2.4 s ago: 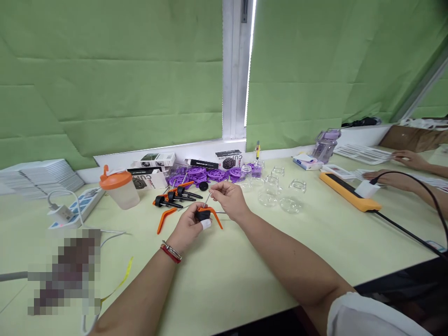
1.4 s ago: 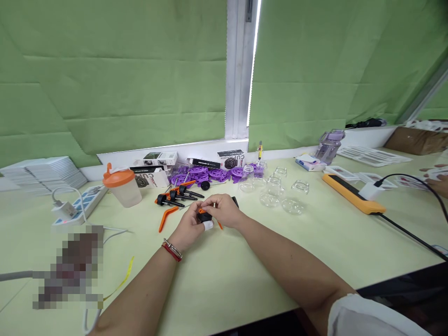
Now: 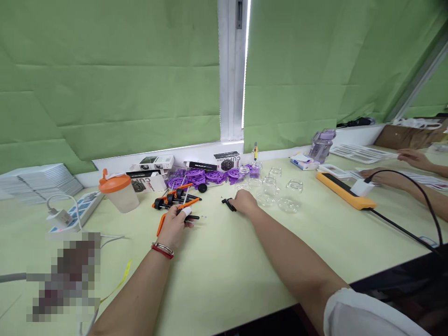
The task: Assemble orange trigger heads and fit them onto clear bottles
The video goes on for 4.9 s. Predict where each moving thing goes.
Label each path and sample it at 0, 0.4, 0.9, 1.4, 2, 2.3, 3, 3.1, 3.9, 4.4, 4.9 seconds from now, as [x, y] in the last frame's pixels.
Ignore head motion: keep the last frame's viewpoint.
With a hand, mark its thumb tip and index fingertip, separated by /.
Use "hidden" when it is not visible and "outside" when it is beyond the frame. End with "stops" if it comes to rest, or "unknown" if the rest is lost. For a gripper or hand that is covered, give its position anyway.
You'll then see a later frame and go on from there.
black pump head with orange trigger: [182, 214] [182, 211] [180, 211] [182, 211] [183, 211] [184, 211] [181, 205] [181, 204] [184, 199] [188, 199] [190, 201]
black L-shaped nozzle: [230, 200] [233, 199] [203, 214] [202, 216] [202, 215] [202, 213] [199, 214] [198, 215] [199, 220] [201, 223] [202, 224]
left hand: [192, 208]/[188, 206] [188, 204]/[186, 206] [189, 202]/[185, 205] [192, 205]/[187, 203] [194, 217]/[188, 204] [194, 216]/[187, 204] [182, 204]/[181, 197] [184, 206]/[181, 195] [203, 222]/[186, 188] [207, 233]/[186, 187] [205, 231]/[192, 191]
right hand: [231, 199]/[235, 200] [236, 202]/[237, 200] [204, 216]/[202, 215] [203, 218]/[202, 219] [204, 217]/[202, 219] [204, 215]/[202, 217] [200, 217]/[192, 213] [198, 218]/[191, 213] [195, 216]/[192, 218] stops

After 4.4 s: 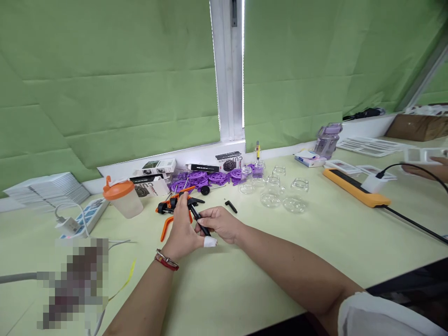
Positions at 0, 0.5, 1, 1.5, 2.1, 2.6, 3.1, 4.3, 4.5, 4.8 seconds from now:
black pump head with orange trigger: [190, 203] [191, 205] [195, 208] [197, 210] [196, 210] [193, 219] [198, 234] [199, 240] stops
black L-shaped nozzle: [204, 228] [204, 228] [205, 228] [205, 227] [206, 226] [199, 225] [193, 224] [196, 228] stops
left hand: [210, 237]/[187, 191] [208, 235]/[193, 194] [210, 235]/[196, 195] [213, 234]/[199, 198] [213, 234]/[199, 199] [193, 213]/[189, 204] [195, 214]/[200, 218] [199, 218]/[206, 226] stops
right hand: [197, 222]/[197, 225] [197, 221]/[197, 224] [197, 220]/[198, 224] [197, 218]/[196, 222] [198, 218]/[198, 222] [214, 204]/[211, 204] unknown

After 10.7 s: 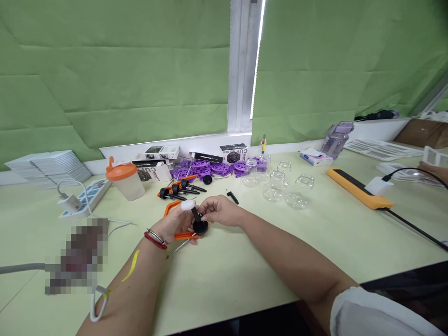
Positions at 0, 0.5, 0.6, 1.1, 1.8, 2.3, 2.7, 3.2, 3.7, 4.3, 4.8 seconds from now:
black pump head with orange trigger: [200, 227] [196, 194] [193, 189] [184, 201] [188, 186] [190, 184] [191, 186] [196, 190] [199, 194] [198, 190] [198, 190]
black round pump head with metal stem: [207, 179] [207, 179] [207, 179] [207, 179] [207, 179] [207, 179] [208, 179] [213, 178] [213, 180] [212, 180] [213, 172]
black L-shaped nozzle: [195, 214] [178, 197] [189, 203] [200, 208] [200, 189] [203, 188] [203, 188] [209, 189] [208, 193] [210, 189] [210, 189]
left hand: [198, 202]/[210, 212] [173, 194]/[195, 186] [195, 209]/[190, 183] [189, 192]/[189, 195] [180, 194]/[173, 189] [182, 197]/[174, 190] [183, 198]/[175, 191] [178, 200]/[174, 191] [194, 204]/[197, 202] [201, 213]/[203, 203] [194, 212]/[200, 207]
right hand: [201, 223]/[202, 214] [200, 192]/[200, 210] [195, 197]/[195, 215] [206, 211]/[206, 213] [201, 189]/[204, 190] [206, 185]/[208, 189] [205, 187]/[207, 187] [214, 183]/[211, 181] [212, 187]/[211, 182] [210, 186]/[211, 182] [213, 179]/[210, 174]

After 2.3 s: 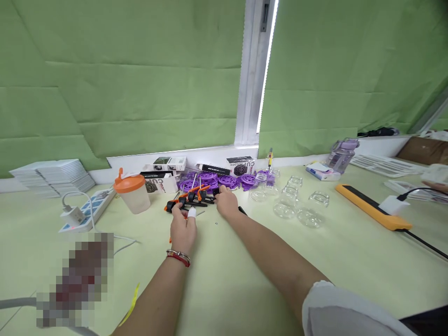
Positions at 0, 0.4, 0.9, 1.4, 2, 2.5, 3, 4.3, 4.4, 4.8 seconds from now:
black pump head with orange trigger: [200, 197] [201, 199] [206, 204] [209, 208] [207, 203] stops
black round pump head with metal stem: [216, 191] [217, 192] [222, 191] [222, 193] [221, 193] [223, 185] [227, 191] [158, 215] [161, 214] [195, 216]
bent orange trigger lever: [176, 221] [176, 221] [176, 221] [176, 221] [176, 221] [176, 221] [176, 221] [173, 237] [174, 245] [238, 197]
left hand: [192, 211]/[184, 203] [194, 212]/[184, 204] [188, 214]/[183, 204] [205, 219]/[208, 217] [211, 229]/[213, 217] [204, 228]/[210, 222] [204, 226]/[208, 228] [150, 205]/[156, 209] [156, 204]/[162, 209] [206, 214]/[198, 205]
right hand: [215, 199]/[216, 202] [214, 200]/[215, 200] [223, 196]/[220, 194] [221, 200]/[220, 195] [218, 199]/[219, 195] [223, 192]/[220, 187] [230, 202]/[224, 194] [182, 256]/[181, 255] [196, 259]/[192, 263] [245, 212]/[242, 205]

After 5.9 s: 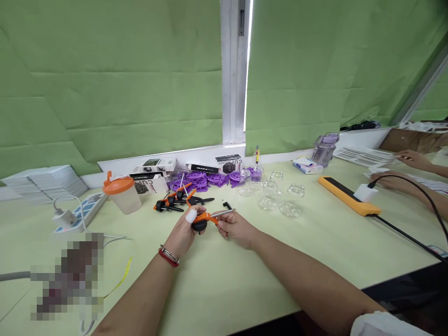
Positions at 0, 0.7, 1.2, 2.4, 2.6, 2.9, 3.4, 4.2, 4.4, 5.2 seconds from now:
black round pump head with metal stem: [199, 224] [176, 212] [182, 215] [206, 226] [204, 226] [191, 217] [198, 219] [188, 217] stops
bent orange trigger lever: [209, 217] [183, 203] [188, 206] [204, 221] [200, 221] [197, 208] [202, 209] [194, 206] stops
small silver metal sleeve: hidden [194, 223] [194, 221] hidden hidden [204, 202] [204, 204] hidden hidden hidden
left hand: [199, 211]/[205, 212] [173, 203]/[178, 202] [181, 203]/[187, 204] [204, 212]/[208, 220] [201, 210]/[206, 218] [189, 206]/[196, 206] [195, 211]/[201, 207] [193, 208]/[192, 216] stops
right hand: [215, 223]/[209, 218] [193, 238]/[191, 237] [196, 218]/[190, 221] [203, 213]/[200, 214] [200, 217]/[196, 222] [210, 202]/[206, 204] [199, 227]/[201, 233] [226, 207]/[230, 204] [227, 201]/[228, 201] [226, 198]/[221, 199]

